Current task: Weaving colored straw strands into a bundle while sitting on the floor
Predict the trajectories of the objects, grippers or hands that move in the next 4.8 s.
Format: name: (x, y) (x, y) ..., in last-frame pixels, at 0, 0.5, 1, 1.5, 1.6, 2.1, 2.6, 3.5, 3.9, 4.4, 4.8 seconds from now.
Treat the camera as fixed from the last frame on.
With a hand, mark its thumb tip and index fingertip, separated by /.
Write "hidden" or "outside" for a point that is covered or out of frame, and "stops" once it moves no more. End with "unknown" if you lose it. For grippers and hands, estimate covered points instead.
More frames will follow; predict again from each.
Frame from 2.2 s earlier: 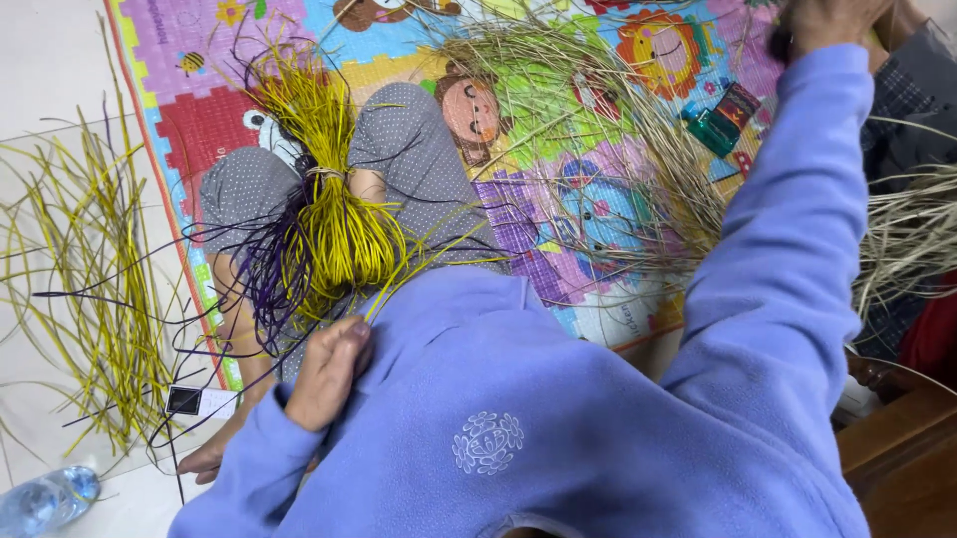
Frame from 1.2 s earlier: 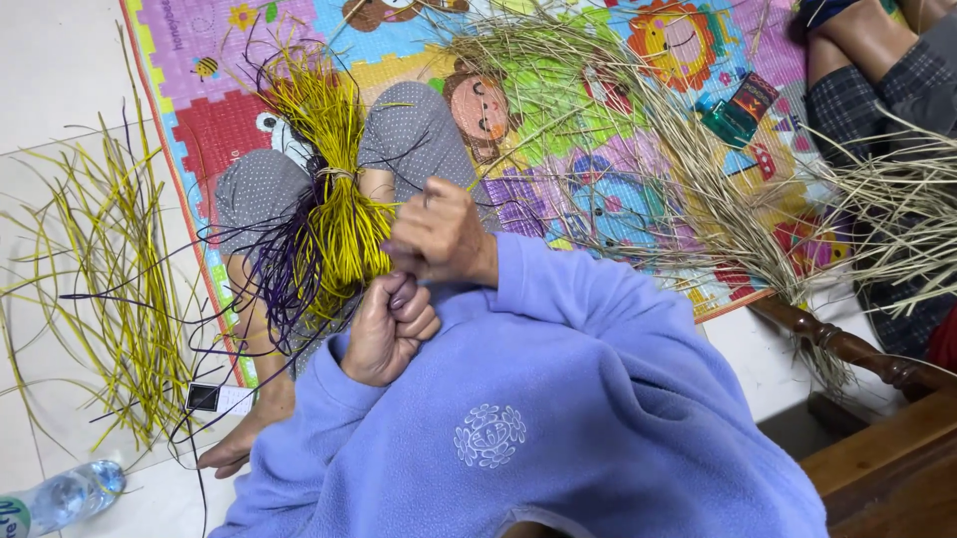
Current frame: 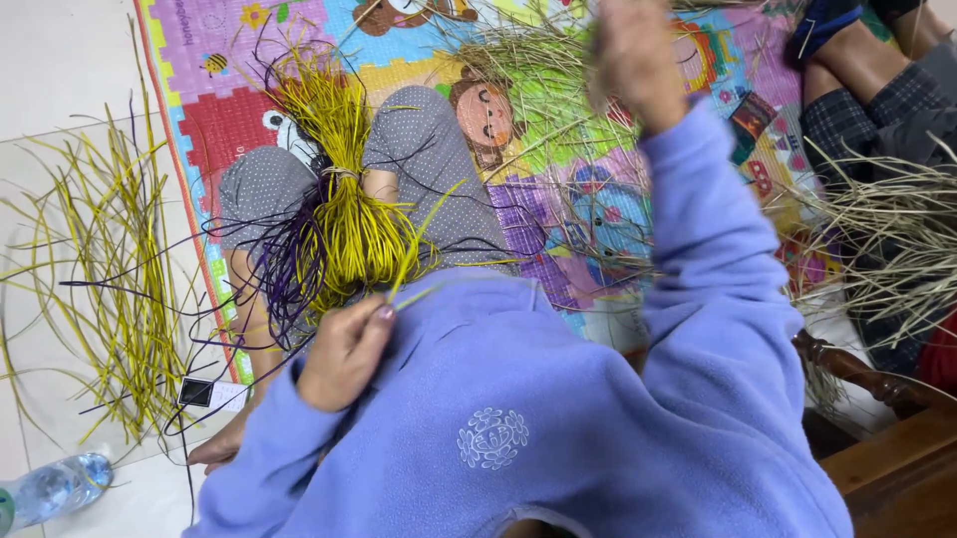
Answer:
long yellow straw strand: (416, 242) (482, 187) (421, 218) (405, 217) (290, 264) (371, 233) (377, 241) (442, 215) (430, 233) (438, 236) (448, 220)
flat scraping blade: (595, 60) (520, 75) (469, 84) (627, 39) (652, 39) (436, 205) hidden hidden hidden (447, 150) (515, 101)
left hand: (388, 316)/(380, 343) (416, 296)/(405, 326) (351, 315)/(348, 347) (211, 393)/(209, 429) (161, 388)/(184, 423) (392, 256)/(402, 278) (348, 298)/(355, 260) (444, 277)/(442, 276) (439, 286)/(443, 289) (423, 264)/(423, 290) (382, 287)/(376, 305)
right hand: (591, 39)/(583, 15) (383, 269)/(410, 266) (465, 98)/(477, 110) (616, 39)/(623, 84) (637, 51)/(637, 78) (412, 216)/(379, 233) (420, 248)/(396, 251) (435, 258)/(443, 252) (423, 255)/(446, 256) (444, 152)/(464, 182) (509, 109)/(525, 140)

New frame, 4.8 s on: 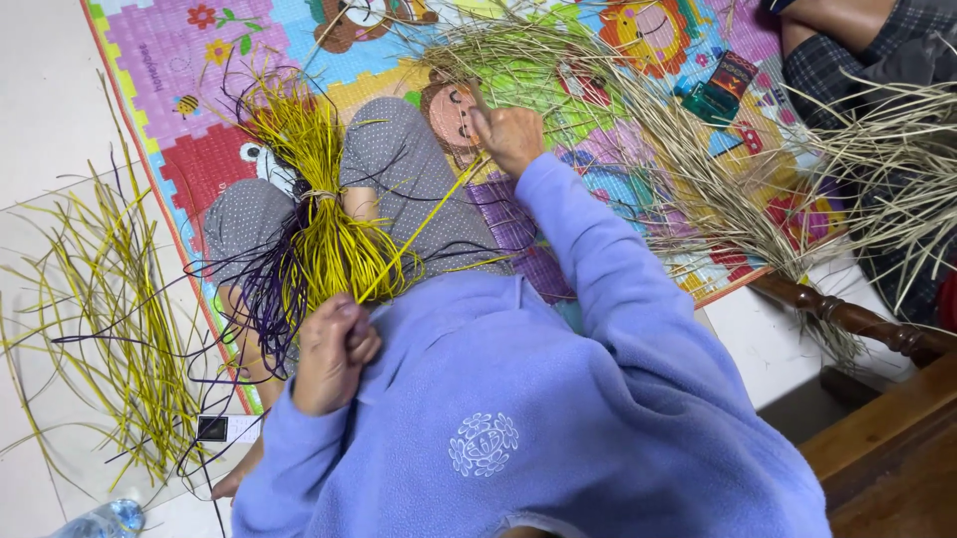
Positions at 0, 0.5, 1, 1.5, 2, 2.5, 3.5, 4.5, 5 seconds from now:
long yellow straw strand: (420, 229) (393, 242) (404, 228) (400, 237) (381, 287) (396, 260) (172, 326) (418, 239) (402, 280)
flat scraping blade: (478, 102) (546, 88) (616, 29) (472, 193) (424, 188) (386, 185) (540, 145) hidden hidden
left hand: (352, 304)/(350, 323) (227, 364)/(229, 383) (198, 377)/(208, 393) (392, 298)/(390, 308) (382, 304)/(377, 294) (377, 294)/(371, 332) (46, 481)/(49, 517) (425, 284)/(419, 272) (328, 264)/(345, 262)
right hand: (472, 110)/(495, 139) (536, 91)/(553, 120) (608, 34)/(617, 73) (461, 231)/(421, 240) (373, 306)/(386, 275) (378, 191)/(409, 219) (531, 152)/(547, 166) (447, 259)/(441, 262) (484, 308)/(484, 305)

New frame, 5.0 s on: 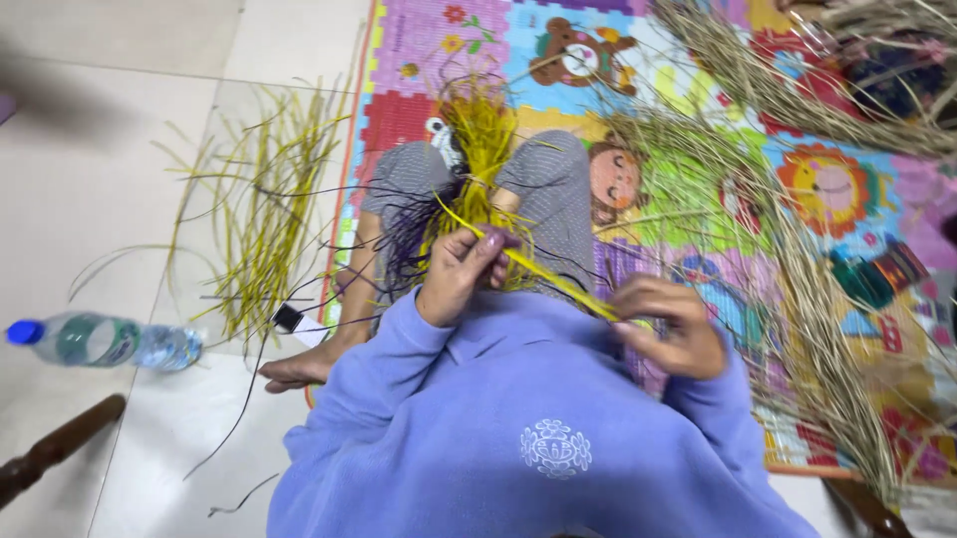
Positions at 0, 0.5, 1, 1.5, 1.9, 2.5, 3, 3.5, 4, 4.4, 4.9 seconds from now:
long yellow straw strand: (550, 276) (590, 265) (568, 244) (558, 246) (560, 248) (567, 244) (495, 211) (405, 169) (445, 256) (432, 249) (449, 248)
left hand: (497, 238)/(506, 244) (422, 206)/(443, 203) (402, 203)/(421, 194) (364, 195)/(379, 183) (343, 188)/(357, 179) (301, 176)/(317, 165) (171, 188)/(152, 159) (428, 284)/(428, 262) (444, 276)/(433, 271) (425, 269)/(422, 260) (443, 286)/(444, 273)
right hand: (613, 328)/(611, 327) (819, 359)/(793, 354) (777, 310)/(776, 312) (778, 321)/(774, 314) (854, 333)/(827, 342) unknown

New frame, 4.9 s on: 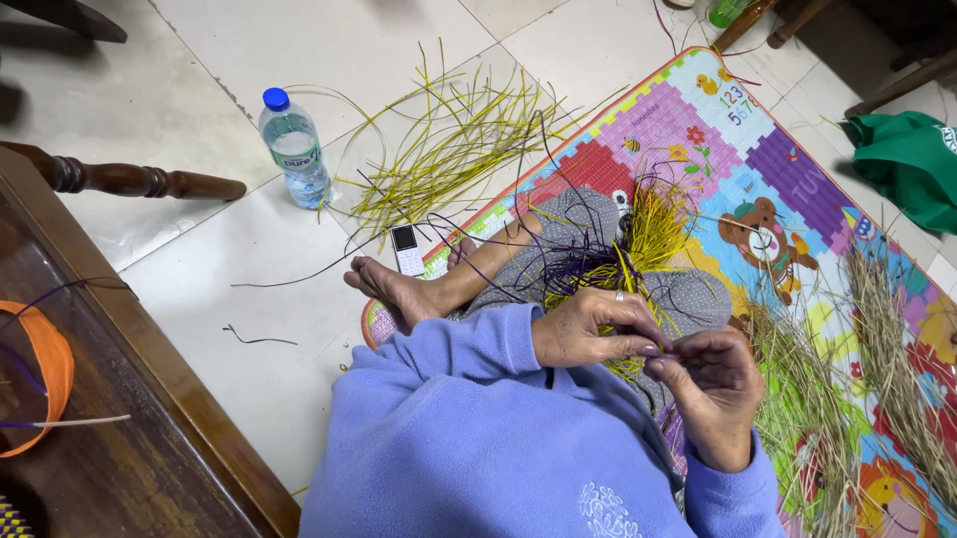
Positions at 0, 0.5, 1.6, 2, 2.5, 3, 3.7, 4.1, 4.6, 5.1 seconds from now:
long yellow straw strand: (668, 332) (666, 337) (692, 339) (704, 380) (717, 337) (613, 45) hidden hidden hidden hidden
left hand: (647, 353)/(661, 345) (652, 355)/(663, 349) (655, 375)/(656, 368) (623, 326)/(631, 335) (511, 170)/(524, 181) (475, 19)/(489, 24) (388, 164)/(393, 164) unknown
right hand: (657, 366)/(688, 350) (651, 361)/(642, 336) (674, 385)/(677, 384) (775, 442)/(762, 431) unknown

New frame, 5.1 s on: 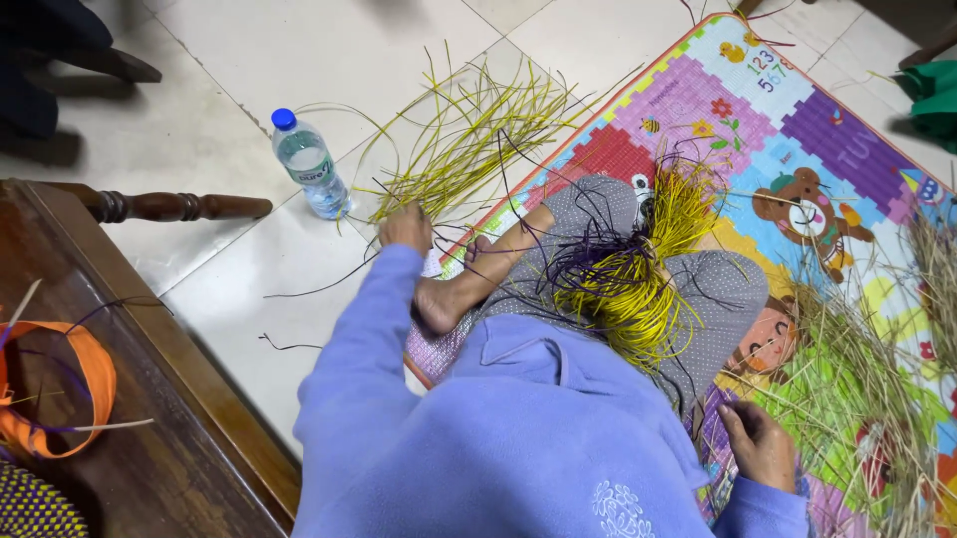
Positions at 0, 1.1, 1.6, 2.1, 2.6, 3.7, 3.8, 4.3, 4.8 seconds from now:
tied bundle of yellow and purple straw: (639, 266) (639, 266) (639, 266) (639, 266) (639, 266) (639, 266) (639, 266) (629, 295) (631, 293)
flat scraping blade: hidden (713, 455) (713, 455) (713, 455) (682, 463) (678, 402) (701, 397) (672, 378) (673, 355)
left hand: (424, 222)/(414, 216) (512, 282)/(492, 276) (451, 237)/(440, 232) (498, 241)/(499, 238) (615, 337)/(622, 345) (617, 343)/(621, 349) (616, 344)/(619, 348) (603, 349)/(603, 346) (610, 362)/(612, 348)
right hand: (725, 414)/(730, 410) (670, 495)/(683, 488) outside/(695, 531) (731, 507)/(735, 500) (670, 479)/(687, 477) (659, 412)/(662, 420) (675, 405)/(669, 404) (645, 395)/(652, 395) (625, 370)/(629, 365)

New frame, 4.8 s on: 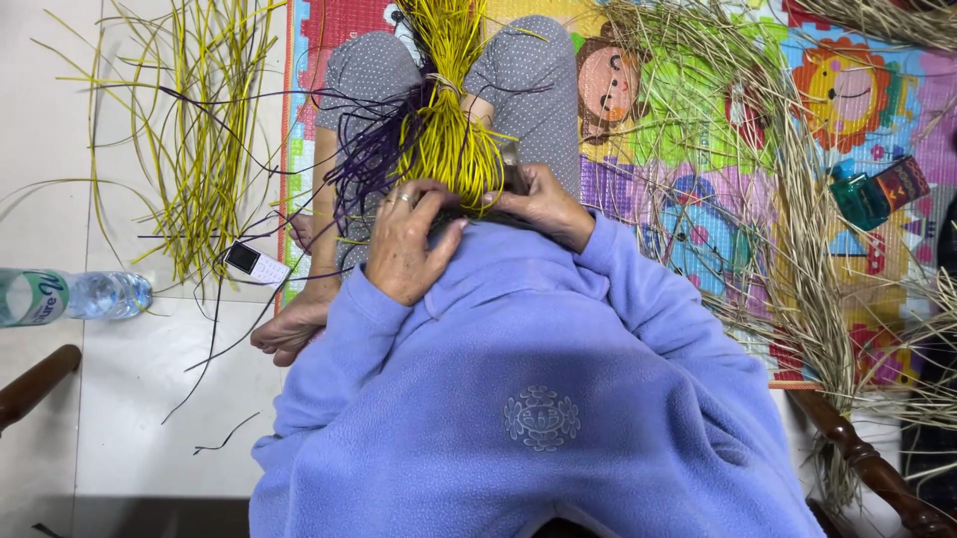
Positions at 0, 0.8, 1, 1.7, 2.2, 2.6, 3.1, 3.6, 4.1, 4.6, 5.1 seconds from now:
flat scraping blade: (511, 164) (545, 173) (542, 172) (499, 174) (528, 182) (529, 185) (534, 182) (538, 179) (548, 174) (546, 180) (536, 188)
left hand: (461, 222)/(453, 205) (458, 215)/(458, 199) (455, 214)/(458, 207) (449, 210)/(457, 205) (438, 210)/(454, 204) (440, 209)/(449, 193) (443, 201)/(437, 195) (434, 199)/(431, 197) (394, 175)/(394, 181) (447, 196)/(436, 178) (484, 212)/(487, 203)
right hand: (486, 203)/(488, 193) (505, 203)/(506, 191) (508, 201)/(507, 194) (466, 222)/(465, 198) (478, 211)/(483, 192) (484, 212)/(488, 199) (490, 208)/(495, 193) (495, 204)/(499, 184) (506, 193)/(505, 180) (504, 195)/(504, 180) (498, 206)/(496, 194)

